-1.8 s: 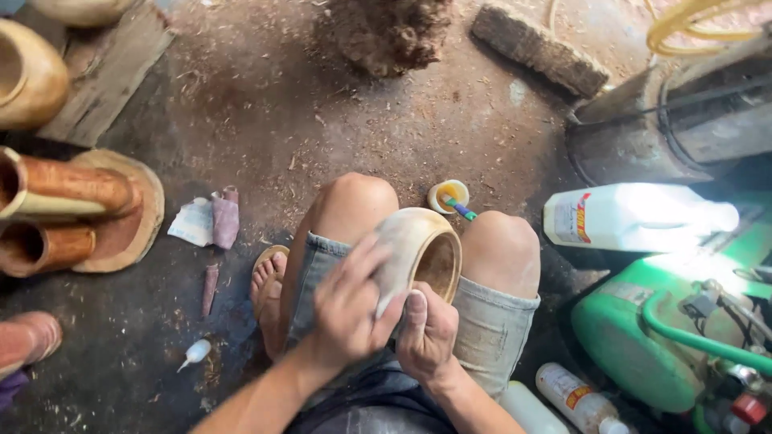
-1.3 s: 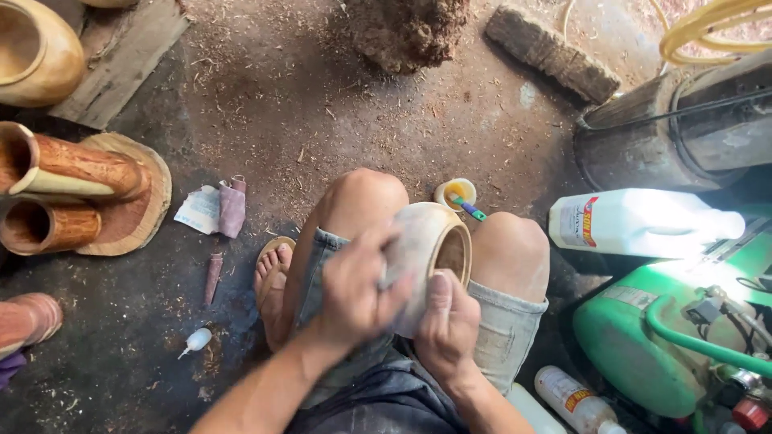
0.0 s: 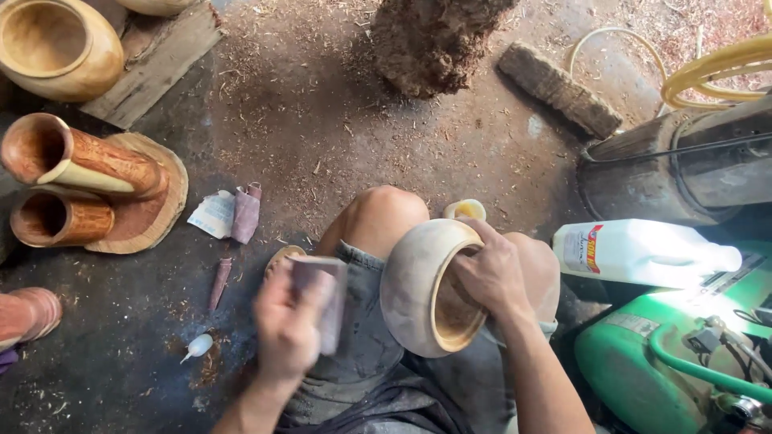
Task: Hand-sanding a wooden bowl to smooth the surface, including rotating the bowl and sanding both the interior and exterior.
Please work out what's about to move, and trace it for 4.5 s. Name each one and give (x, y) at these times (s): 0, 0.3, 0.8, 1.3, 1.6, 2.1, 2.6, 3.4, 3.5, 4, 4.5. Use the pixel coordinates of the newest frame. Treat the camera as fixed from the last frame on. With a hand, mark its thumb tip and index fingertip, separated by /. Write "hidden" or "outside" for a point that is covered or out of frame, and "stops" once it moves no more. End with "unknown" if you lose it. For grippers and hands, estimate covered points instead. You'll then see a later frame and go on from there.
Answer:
pale unfinished wooden bowl: (434, 287) (440, 291) (437, 289) (435, 294) (442, 302) (436, 302) (434, 309) (437, 310) (434, 313) (439, 323) (429, 323)
folded purple-gray sandpaper: (321, 300) (415, 266) (406, 325) (405, 326) (414, 264) (404, 329) (400, 348) (408, 334) (404, 346) (410, 272) (426, 249)
left hand: (329, 280)/(328, 280) (438, 268)/(413, 242) (429, 330)/(393, 327) (421, 322)/(397, 337) (437, 273)/(422, 239) (421, 325)/(404, 273) (419, 350)/(388, 357) (425, 329)/(405, 283) (416, 344)/(395, 349) (439, 272)/(423, 257) (448, 261)/(435, 246)
right hand: (445, 251)/(453, 223) (446, 258)/(449, 226) (453, 248)/(452, 237) (444, 255)/(445, 234) (438, 267)/(435, 234) (439, 269)/(442, 237) (440, 262)/(437, 239) (463, 272)/(454, 247) (464, 277)/(458, 255) (449, 284)/(428, 250) (450, 278)/(451, 252)

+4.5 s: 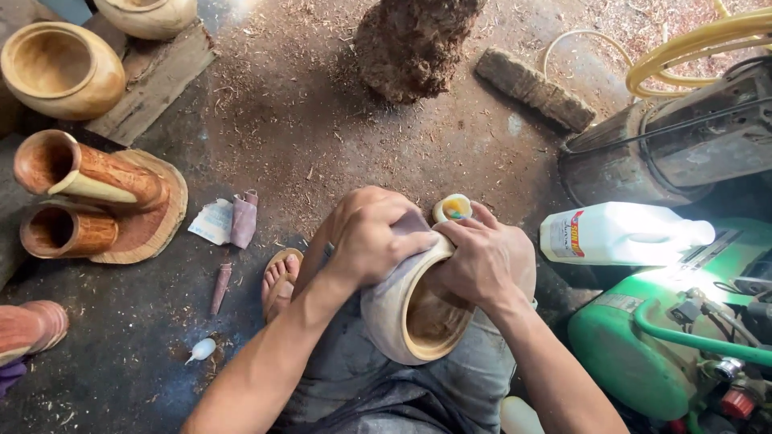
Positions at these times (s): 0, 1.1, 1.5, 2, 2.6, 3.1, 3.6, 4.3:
pale unfinished wooden bowl: (419, 300) (426, 276) (426, 276) (442, 295) (426, 288) (447, 274) (447, 274) (421, 297)
folded purple-gray sandpaper: (410, 227) (427, 163) (642, 270) (559, 322) (467, 300) (509, 264) (529, 306) (466, 293)
left hand: (431, 236)/(418, 224) (447, 134)/(436, 129) (513, 237)/(494, 177) (418, 265)/(454, 228) (408, 254)/(435, 230) (471, 277)/(471, 253) (501, 384)/(481, 331) (442, 268)/(463, 241)
right hand: (437, 259)/(436, 234) (488, 234)/(496, 185) (683, 261)/(695, 244) (571, 314)/(562, 314) (464, 279)/(483, 298) (518, 247)/(529, 253) (518, 306)/(515, 290) (457, 284)/(490, 310)

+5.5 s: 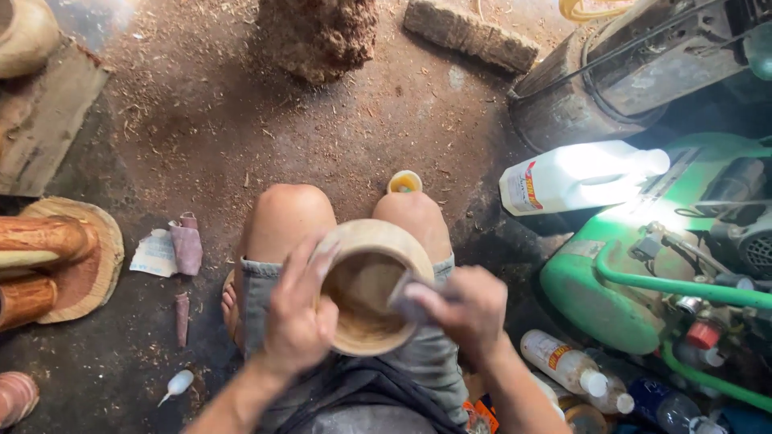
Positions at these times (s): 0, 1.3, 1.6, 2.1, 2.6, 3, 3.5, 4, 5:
pale unfinished wooden bowl: (370, 287) (362, 290) (364, 288) (362, 279) (365, 282) (356, 288) (361, 287) (360, 310) (354, 319)
folded purple-gray sandpaper: (414, 298) (479, 263) (472, 315) (416, 281) (403, 306) (398, 321) (406, 309) (422, 265) (485, 254)
left hand: (317, 299)/(334, 243) (341, 263)/(337, 226) (326, 306)/(317, 260) (317, 293)/(331, 243) (317, 282)/(364, 237) (332, 265)/(385, 241) (348, 279)/(334, 238) (348, 267)/(398, 254) (363, 280)/(372, 255)
right hand: (411, 294)/(453, 304) (489, 254)/(488, 254) (480, 300)/(477, 292) (409, 268)/(435, 288) (389, 303)/(430, 320) (384, 321)/(424, 331) (398, 309)/(437, 313) (410, 253)/(450, 271) (491, 243)/(493, 247)

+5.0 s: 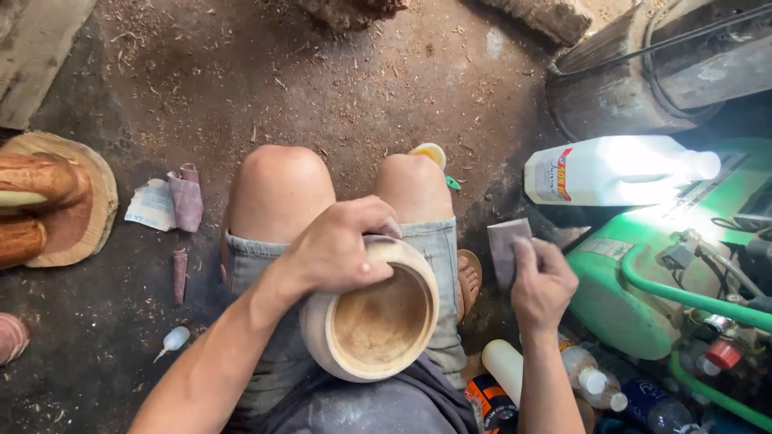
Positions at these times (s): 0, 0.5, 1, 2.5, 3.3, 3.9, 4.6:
pale unfinished wooden bowl: (370, 309) (405, 313) (403, 323) (398, 375) (398, 375) (398, 375) (436, 325)
folded purple-gray sandpaper: (509, 248) (506, 297) (498, 310) (470, 297) (450, 303) (451, 311) (498, 333)
left hand: (385, 268)/(396, 241) (413, 335)/(408, 268) (404, 314)/(419, 264) (449, 311)/(443, 276) (458, 336)/(466, 320) (457, 316)/(423, 317) (430, 314)/(449, 273)
right hand: (517, 238)/(518, 242) (510, 298)/(514, 260) (493, 289)/(507, 298) (479, 308)/(447, 252) (472, 307)/(480, 293) (481, 293)/(454, 292) (493, 316)/(496, 327)

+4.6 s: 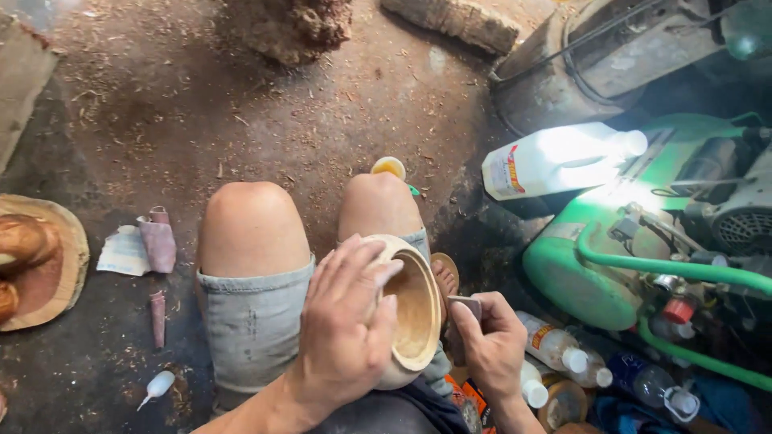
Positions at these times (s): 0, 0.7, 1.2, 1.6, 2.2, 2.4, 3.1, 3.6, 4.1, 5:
pale unfinished wooden bowl: (391, 312) (396, 316) (397, 315) (393, 320) (372, 283) (358, 308) (359, 308) (360, 320) (346, 356) (348, 353)
folded purple-gray sandpaper: (463, 318) (446, 312) (447, 283) (433, 259) (419, 334) (414, 359) (409, 292) (412, 317) (434, 347) (403, 337)
left hand: (385, 303)/(398, 263) (406, 325)/(423, 261) (421, 328)/(447, 254) (407, 288)/(451, 230) (390, 321)/(329, 248) (385, 346)/(336, 270) (387, 344)/(343, 268) (374, 348)/(347, 254) (367, 344)/(338, 275) (372, 350)/(352, 272)
right hand: (456, 303)/(461, 313) (435, 304)/(459, 323) (437, 274)/(453, 291) (431, 265)/(445, 279) (422, 264)/(446, 282) (406, 318)/(428, 342) (406, 289)/(422, 303) (404, 316)/(418, 330) (428, 331)/(432, 345) (405, 345)/(418, 353)

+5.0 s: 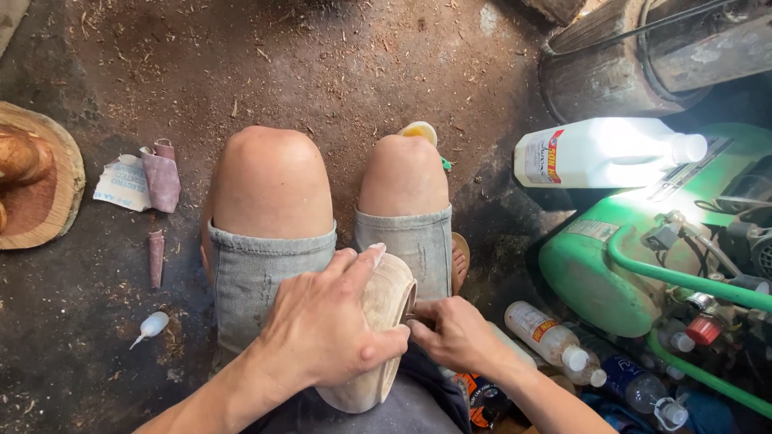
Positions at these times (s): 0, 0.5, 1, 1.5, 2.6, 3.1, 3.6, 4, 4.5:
pale unfinished wooden bowl: (365, 333) (361, 326) (354, 334) (355, 352) (360, 327) (354, 330) (348, 334) stops
folded purple-gray sandpaper: (416, 318) (416, 304) (418, 294) (412, 305) (408, 320) (409, 289) (400, 281) (400, 277) (402, 286)
left hand: (394, 334)/(377, 246) (380, 336)/(375, 247) (382, 324)/(379, 248) (407, 294)/(367, 298) (381, 346)/(393, 258) (375, 329)/(389, 253) (371, 327)/(391, 256) (375, 314)/(393, 255) (383, 304)/(402, 264)
right hand: (417, 326)/(429, 337) (414, 305)/(431, 318) (420, 287)/(419, 293) (415, 314)/(427, 327) (405, 328)/(420, 339) (406, 289)/(419, 298) (408, 287)/(419, 299) (409, 292)/(412, 287) (409, 295)/(416, 301)

